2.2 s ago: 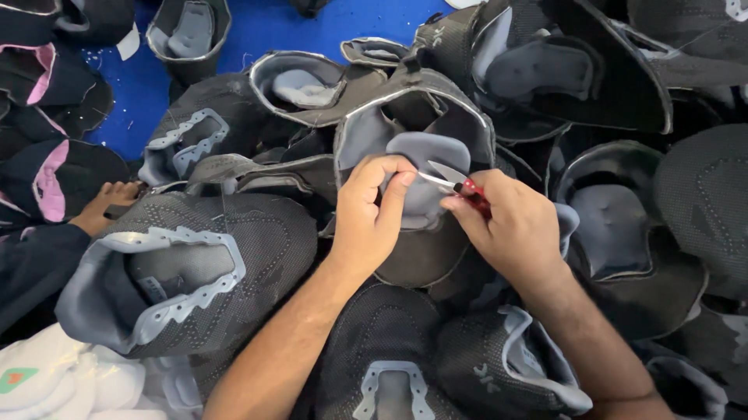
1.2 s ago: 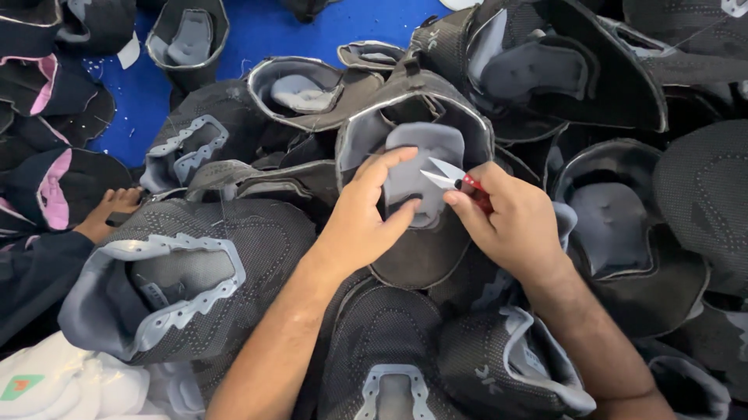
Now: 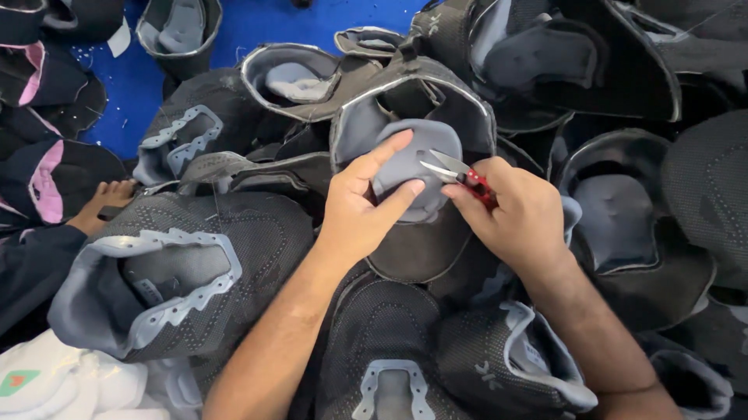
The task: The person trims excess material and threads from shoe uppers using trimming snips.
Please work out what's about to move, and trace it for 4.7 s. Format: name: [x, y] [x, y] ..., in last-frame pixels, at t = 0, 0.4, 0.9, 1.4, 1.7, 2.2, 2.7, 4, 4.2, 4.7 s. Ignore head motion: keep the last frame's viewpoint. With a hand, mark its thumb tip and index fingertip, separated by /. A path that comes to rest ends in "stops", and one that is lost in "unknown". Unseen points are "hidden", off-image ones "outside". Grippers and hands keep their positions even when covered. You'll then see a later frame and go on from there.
red-handled thread snips: [465, 177] [463, 184] [467, 183] [478, 175] [468, 179] [461, 190] [496, 187] [443, 188] [469, 178] [542, 145]
black shoe upper with grey lining: [414, 170] [414, 170] [415, 169] [415, 167] [417, 168] [419, 172] [424, 170] [431, 169] [428, 169] [425, 170]
left hand: [419, 187]/[411, 137] [424, 192]/[418, 144] [427, 194]/[419, 146] [419, 180]/[387, 128] [425, 185]/[412, 140] [415, 182]/[419, 172] [418, 194]/[408, 164] [412, 180]/[406, 186] [381, 165]/[384, 170] [440, 272]/[458, 194]
right hand: [445, 192]/[473, 183] [445, 196]/[472, 185] [447, 197]/[475, 187] [465, 186]/[487, 189] [451, 194]/[477, 185] [441, 206]/[470, 195] [467, 186]/[502, 198] [431, 203]/[451, 184] [450, 199]/[462, 196] [545, 172]/[529, 174]

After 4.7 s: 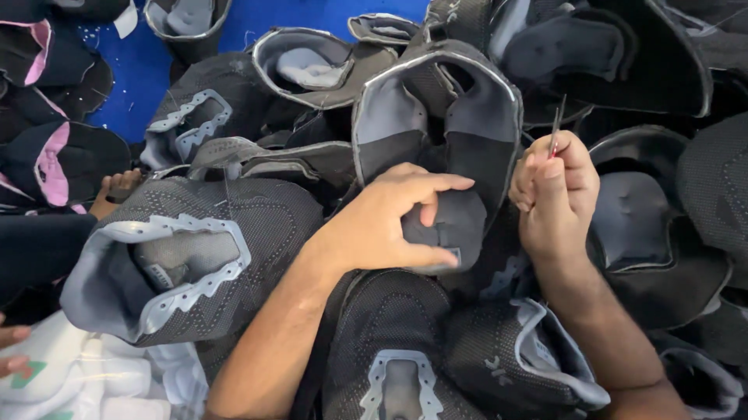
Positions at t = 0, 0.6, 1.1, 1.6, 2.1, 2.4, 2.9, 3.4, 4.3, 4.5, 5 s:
red-handled thread snips: [555, 138] [543, 200] [533, 254] [587, 201] [634, 155] [488, 208] [551, 188] [488, 225] [504, 227] [480, 200] [467, 201]
black shoe upper with grey lining: [436, 161] [434, 161] [330, 135] [431, 157] [474, 195] [424, 268] [423, 215] [421, 221] [429, 223] [429, 223] [421, 224]
left hand: [449, 264]/[469, 186] [433, 251]/[445, 167] [303, 180]/[297, 147] [453, 237]/[481, 195] [365, 292]/[354, 268] [437, 221]/[433, 167] [388, 160]/[378, 121] [424, 200]/[422, 164] [436, 194]/[439, 182] [417, 177]/[420, 175] [425, 201]/[429, 198]
right hand: [557, 165]/[540, 167] [479, 183]/[506, 210] [495, 224]/[529, 221] [500, 281]/[540, 152] [617, 152]/[570, 127] [448, 221]/[444, 182] [556, 181]/[507, 150] [473, 246]/[470, 214] [457, 232]/[463, 222] [464, 225]/[479, 196] [441, 214]/[480, 200]

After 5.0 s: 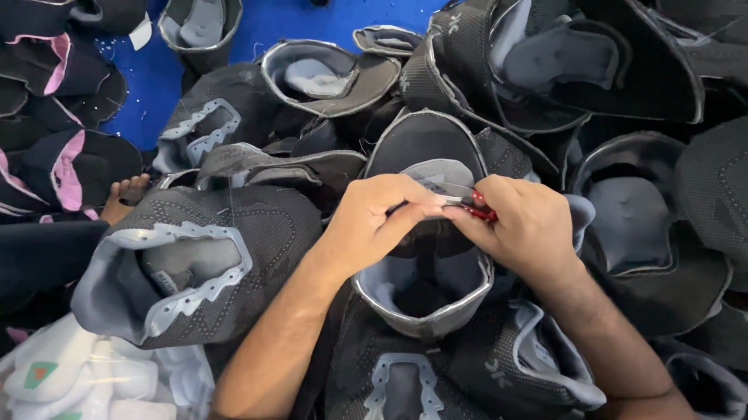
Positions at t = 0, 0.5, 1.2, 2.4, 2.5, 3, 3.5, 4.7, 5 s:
red-handled thread snips: [470, 204] [470, 199] [476, 186] [481, 191] [478, 192] [476, 191] [472, 197] [506, 164] [496, 169]
left hand: [428, 204]/[432, 201] [437, 224]/[435, 221] [413, 176]/[421, 134] [420, 186]/[429, 143] [420, 188]/[430, 144] [439, 208]/[438, 141] [442, 218]/[441, 142] [427, 199]/[429, 192] [445, 212]/[440, 148]
right hand: [445, 217]/[483, 203] [450, 208]/[485, 208] [464, 192]/[474, 154] [466, 204]/[481, 170] [465, 205]/[480, 172] [462, 202]/[489, 177] [455, 209]/[498, 206] [503, 172]/[517, 188] [484, 184]/[509, 189]

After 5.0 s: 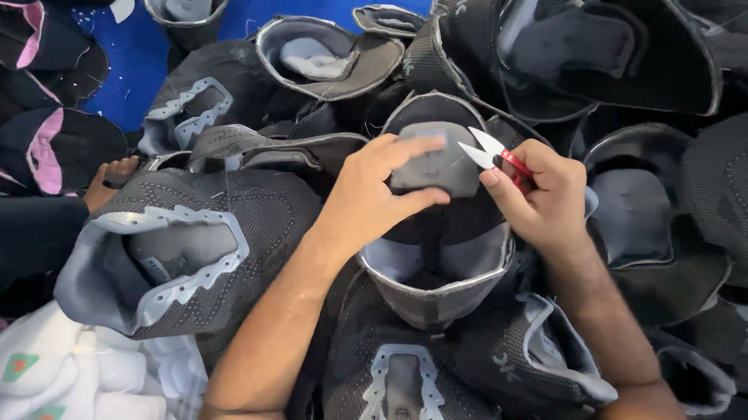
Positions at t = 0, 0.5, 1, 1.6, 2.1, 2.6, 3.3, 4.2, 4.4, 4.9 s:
red-handled thread snips: [498, 157] [493, 160] [470, 186] [530, 159] [514, 168] [494, 165] [606, 173] [564, 161] [506, 200] hidden
black shoe upper with grey lining: [435, 213] [437, 216] [437, 214] [436, 214] [436, 214] [432, 223] [442, 207] [461, 109] [419, 126] [450, 128]
left hand: [446, 202]/[444, 134] [435, 191]/[431, 181] [421, 180]/[419, 176] [396, 150]/[395, 145] [351, 129]/[379, 133] [350, 128]/[378, 135] [396, 314]/[409, 278] [388, 169]/[385, 101] [396, 152]/[340, 77] [429, 174]/[427, 122]
right hand: [485, 173]/[510, 178] [479, 176]/[509, 180] [460, 200]/[499, 197] [501, 165]/[521, 179] [482, 159]/[522, 168] [465, 189]/[504, 191] [615, 141]/[567, 147] [532, 150]/[535, 116] [479, 206]/[479, 205] [519, 148]/[513, 151]

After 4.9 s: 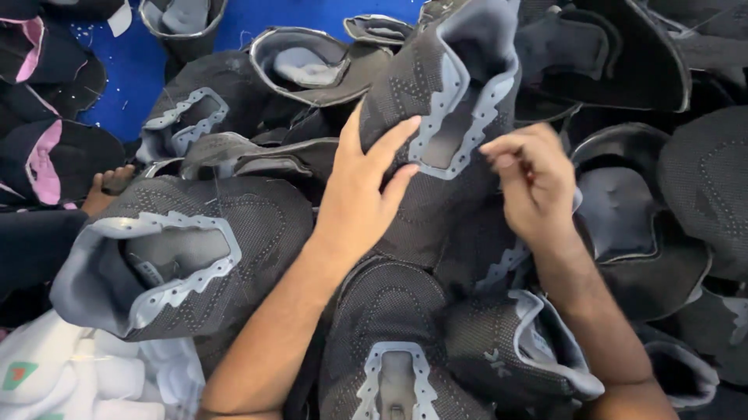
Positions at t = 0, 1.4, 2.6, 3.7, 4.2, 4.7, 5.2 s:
red-handled thread snips: hidden [468, 180] [540, 152] [586, 150] [587, 147] [698, 131] hidden
black shoe upper with grey lining: [438, 126] [444, 130] [450, 123] [380, 333] hidden hidden hidden
black shoe upper with grey lining: [590, 52] [590, 52] [590, 52] [590, 52] [590, 52] [579, 37] [629, 40]
left hand: [420, 173]/[415, 120] [392, 165]/[395, 145] [375, 150]/[376, 130] [346, 290]/[389, 259] [359, 141]/[343, 83] [404, 168]/[405, 135] [418, 193]/[416, 170]
right hand: [508, 146]/[502, 149] [453, 192]/[482, 186] [509, 152]/[516, 168] [532, 126]/[554, 154] [533, 120]/[555, 153] [656, 103]/[691, 85] [691, 123]/[679, 153]

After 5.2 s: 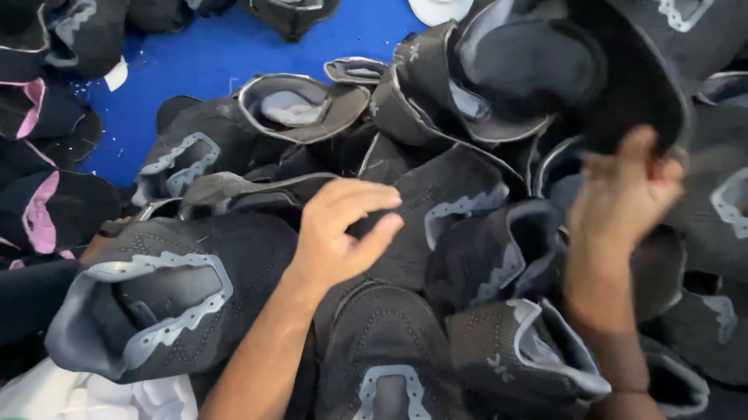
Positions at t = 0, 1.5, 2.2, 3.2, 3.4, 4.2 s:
red-handled thread snips: hidden [469, 174] [466, 155] [499, 158] [508, 157] [522, 150]
black shoe upper with grey lining: [567, 72] [332, 130] [341, 136] [368, 170] [380, 190] [380, 165]
left hand: [395, 222]/[392, 200] [289, 182]/[303, 149] [289, 188]/[303, 153] [301, 203]/[323, 156] [320, 207]/[341, 169] [412, 233]/[396, 195]
right hand: [643, 136]/[637, 163] [482, 164]/[466, 195] [473, 167]/[461, 195] [513, 154]/[483, 179] [520, 155]/[496, 181] [520, 151]/[496, 172]

